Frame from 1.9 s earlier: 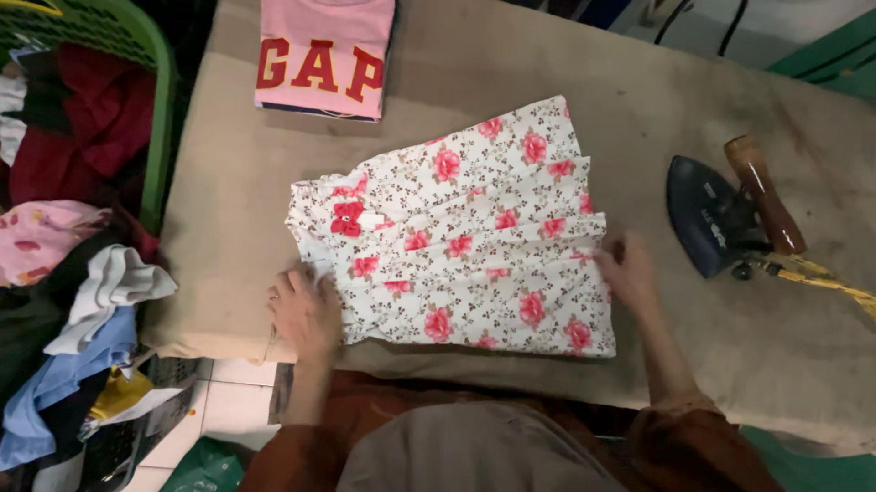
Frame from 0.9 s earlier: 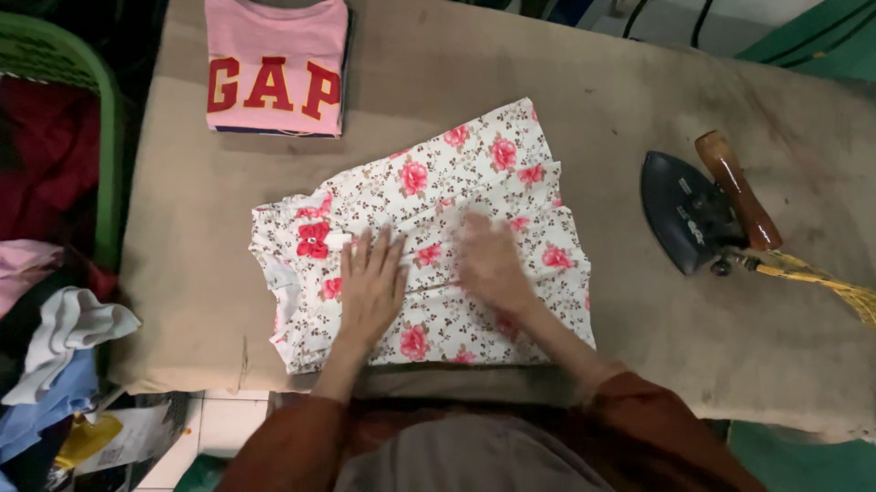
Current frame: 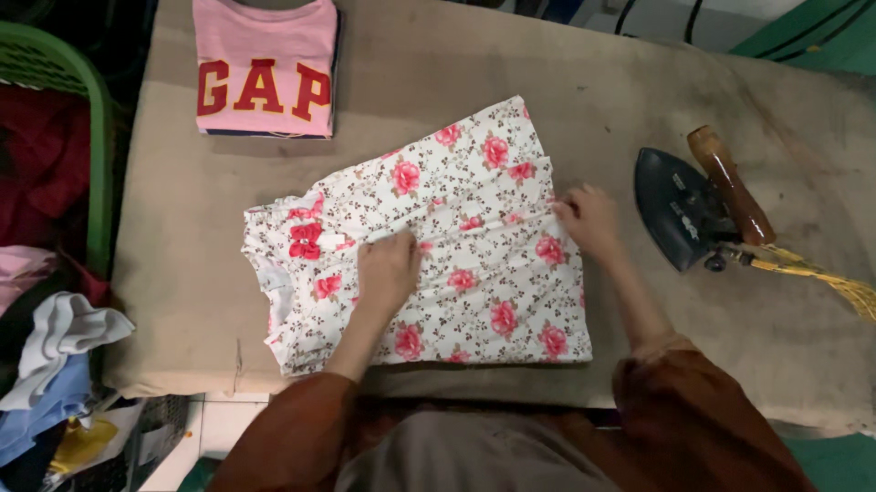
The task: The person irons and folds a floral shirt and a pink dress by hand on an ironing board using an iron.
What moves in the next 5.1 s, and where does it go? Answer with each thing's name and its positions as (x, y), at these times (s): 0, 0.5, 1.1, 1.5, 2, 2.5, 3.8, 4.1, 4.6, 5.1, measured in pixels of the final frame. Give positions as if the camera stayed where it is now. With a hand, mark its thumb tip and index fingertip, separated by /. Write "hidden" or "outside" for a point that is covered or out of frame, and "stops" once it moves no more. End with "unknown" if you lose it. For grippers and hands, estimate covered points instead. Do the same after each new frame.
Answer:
black iron with wooden handle: (690, 206) (690, 206) (690, 206) (690, 206) (695, 205) (480, 316) (400, 263) (400, 185) (504, 127) (504, 304)
left hand: (420, 249)/(413, 249) (398, 299)/(378, 288) (271, 228)/(256, 226) (249, 225)/(234, 231) (256, 227)/(240, 225) (253, 222)/(248, 225) (213, 216)/(208, 212) (145, 281)/(136, 271) (209, 334)/(205, 325) (253, 302)/(241, 295)
right hand: (555, 207)/(563, 203) (551, 266)/(572, 260) (457, 264)/(463, 224) (500, 243)/(502, 202) (715, 197)/(733, 179) (495, 322)/(489, 305) (427, 260)/(424, 247) (419, 176)/(423, 156) (535, 120)/(538, 101) (536, 314)/(530, 307)

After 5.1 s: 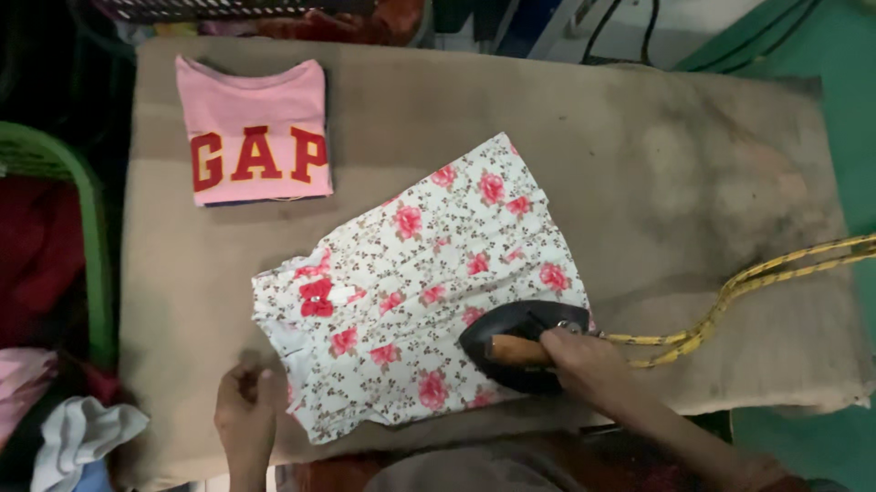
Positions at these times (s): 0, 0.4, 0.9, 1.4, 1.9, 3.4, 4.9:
white floral shirt with red bow: (427, 301) (427, 301) (427, 301) (427, 301) (433, 286) (464, 304) (466, 301)
black iron with wooden handle: (527, 347) (538, 222) (636, 220) (666, 240) (666, 240) (666, 240) (658, 246)
left hand: (267, 374)/(251, 367) (352, 340)/(338, 329) (450, 307)/(438, 297) (439, 313)/(433, 294) (307, 433)/(291, 436) (362, 299)/(349, 266) (412, 339)/(387, 296)
right hand: (560, 354)/(554, 348) (566, 204)/(566, 190) (656, 217)/(676, 200) (548, 260)/(550, 231) (274, 303)/(250, 273) (404, 301)/(402, 262) (692, 262)/(695, 230)

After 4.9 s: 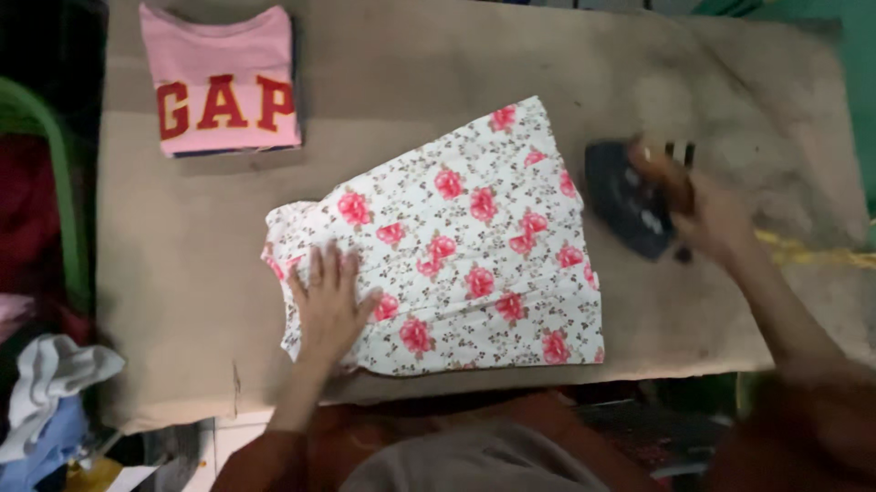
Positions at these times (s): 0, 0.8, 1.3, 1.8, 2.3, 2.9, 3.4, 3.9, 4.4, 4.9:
white floral shirt with red bow: (445, 257) (445, 257) (445, 257) (431, 256) (424, 234) (426, 236) (418, 249) (427, 264) (425, 261) (434, 273)
black iron with wooden handle: (638, 195) (470, 286) (634, 250) (687, 257) stops
left hand: (377, 290)/(351, 248) (207, 299)/(191, 265) (273, 384)/(269, 351) (297, 372)/(298, 355) (278, 325)/(272, 326) (308, 307)/(273, 280) (254, 242)/(251, 234) (264, 260)/(269, 257) (318, 245)/(309, 214) (445, 282)/(436, 248)
right hand: (673, 212)/(678, 177) (496, 291)/(495, 274) (664, 252)/(677, 218) (648, 281)/(648, 270) (578, 248)/(583, 244) (513, 249)/(532, 206) (491, 124)/(482, 114) (539, 247)/(542, 224) (548, 220)/(589, 204) (552, 234)/(549, 215)

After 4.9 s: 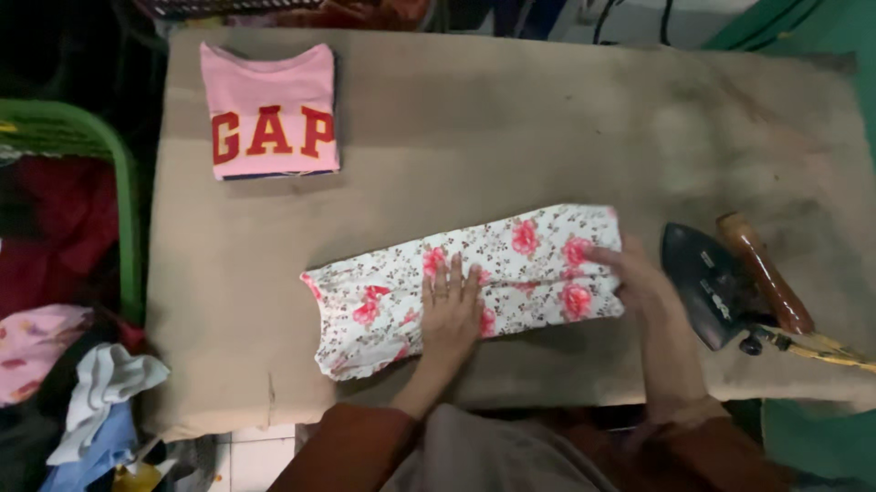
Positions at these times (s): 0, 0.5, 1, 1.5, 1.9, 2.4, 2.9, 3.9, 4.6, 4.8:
white floral shirt with red bow: (465, 290) (365, 306) (361, 299) (363, 305) (424, 268) (439, 282) (445, 284) (422, 278) stops
black iron with wooden handle: (723, 283) (723, 283) (723, 283) (723, 283) (723, 283) (723, 283) (723, 283) (706, 287) (402, 329) (411, 273)
left hand: (480, 298)/(472, 265) (279, 279)/(314, 264) (343, 304)/(329, 268) (325, 349)/(328, 321) (360, 240)/(409, 231) (390, 212)/(352, 195) (381, 217)/(370, 217) (354, 231)/(321, 200) (236, 292)/(212, 268) (221, 301)/(198, 279)
right hand: (587, 252)/(582, 234) (338, 342)/(332, 309) (404, 294)/(408, 255) (427, 265)/(434, 266) (423, 358)/(415, 347) (482, 288)/(495, 259) (476, 219)/(484, 208) (721, 286)/(736, 259) (400, 339)/(389, 329) (402, 276)/(398, 267)

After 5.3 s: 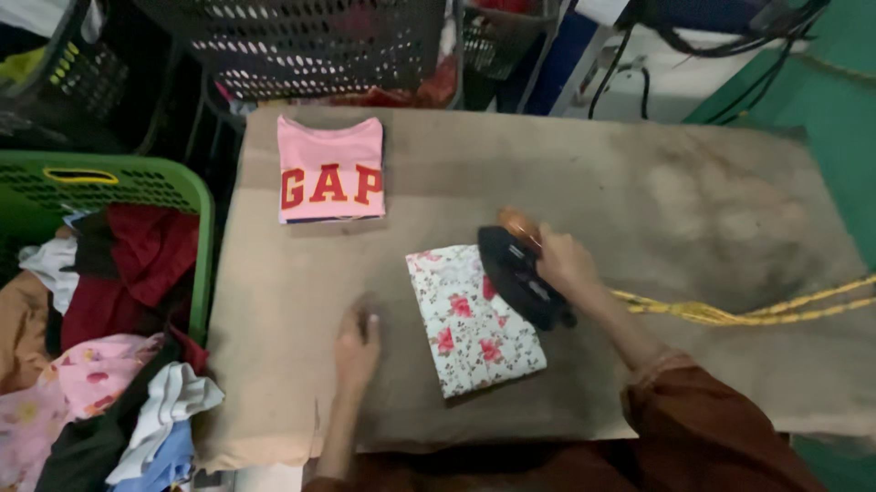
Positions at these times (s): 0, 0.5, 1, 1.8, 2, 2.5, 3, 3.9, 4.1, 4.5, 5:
white floral shirt with red bow: (472, 320) (472, 320) (477, 293) (345, 159) (322, 146) (330, 155) stops
black iron with wooden handle: (524, 275) (648, 279) (668, 268) (668, 268) (668, 268) hidden hidden (683, 252) (731, 238) stops
pink cartoon-print dress: (79, 390) (79, 390) (79, 390) (79, 390) (79, 390) (79, 390) (38, 404) (528, 308) (539, 322) (561, 295) (697, 190)
left hand: (372, 318)/(361, 302) (428, 300)/(413, 293) (444, 295)/(424, 280) (318, 164)/(314, 154) (293, 148)/(285, 146) (286, 179)/(271, 165) (136, 353)/(131, 353) (512, 355)/(513, 338) (499, 258)/(468, 246) (535, 208)/(510, 190) (683, 134)/(713, 112)
right hand: (547, 253)/(546, 240) (665, 254)/(680, 244) (510, 296)/(530, 283) (385, 159)/(390, 139) (353, 140)/(354, 126) (373, 152)/(379, 144) (443, 227)/(451, 213) (699, 248)/(710, 215) (618, 240)/(627, 217) (591, 217)/(587, 204) (730, 209)/(772, 133)

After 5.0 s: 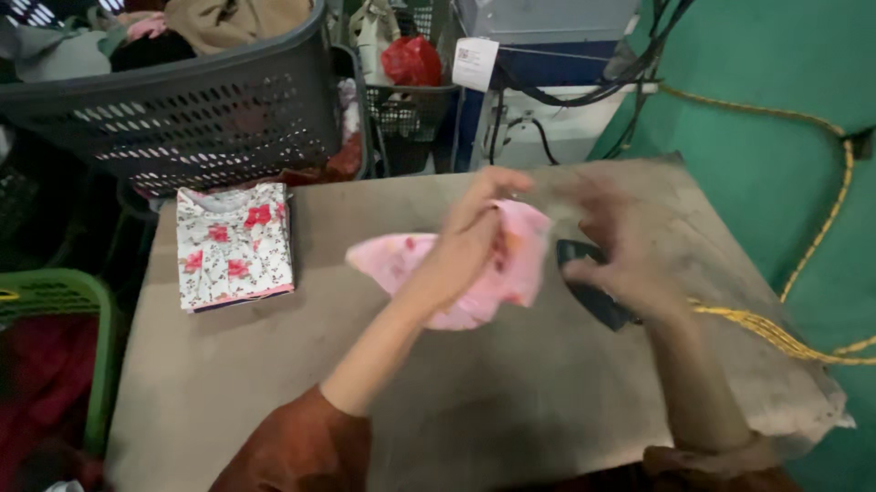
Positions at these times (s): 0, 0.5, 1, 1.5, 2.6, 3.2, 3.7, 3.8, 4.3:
black iron with wooden handle: (597, 283) (597, 283) (597, 283) (597, 283) (597, 283) (585, 257) (524, 297) (464, 327) (307, 368)
pink cartoon-print dress: (465, 271) (522, 331) (587, 240) (465, 349) (455, 391) (444, 350) (418, 365) (416, 372) (421, 372)
left hand: (493, 205)/(515, 182) (499, 192)/(500, 158) (514, 136)/(504, 132) (309, 349)/(291, 339) (386, 337)/(374, 321) (364, 320)/(345, 307) (307, 337)/(300, 327) (301, 335)/(289, 329) (211, 370)/(205, 368)
right hand: (572, 262)/(588, 189) (603, 303)/(583, 270) (710, 320)/(692, 309) (512, 381)/(509, 368) (525, 278)/(522, 262) (590, 253)/(608, 231) (563, 291)/(557, 267) (506, 323)/(486, 299) (351, 364)/(339, 356)

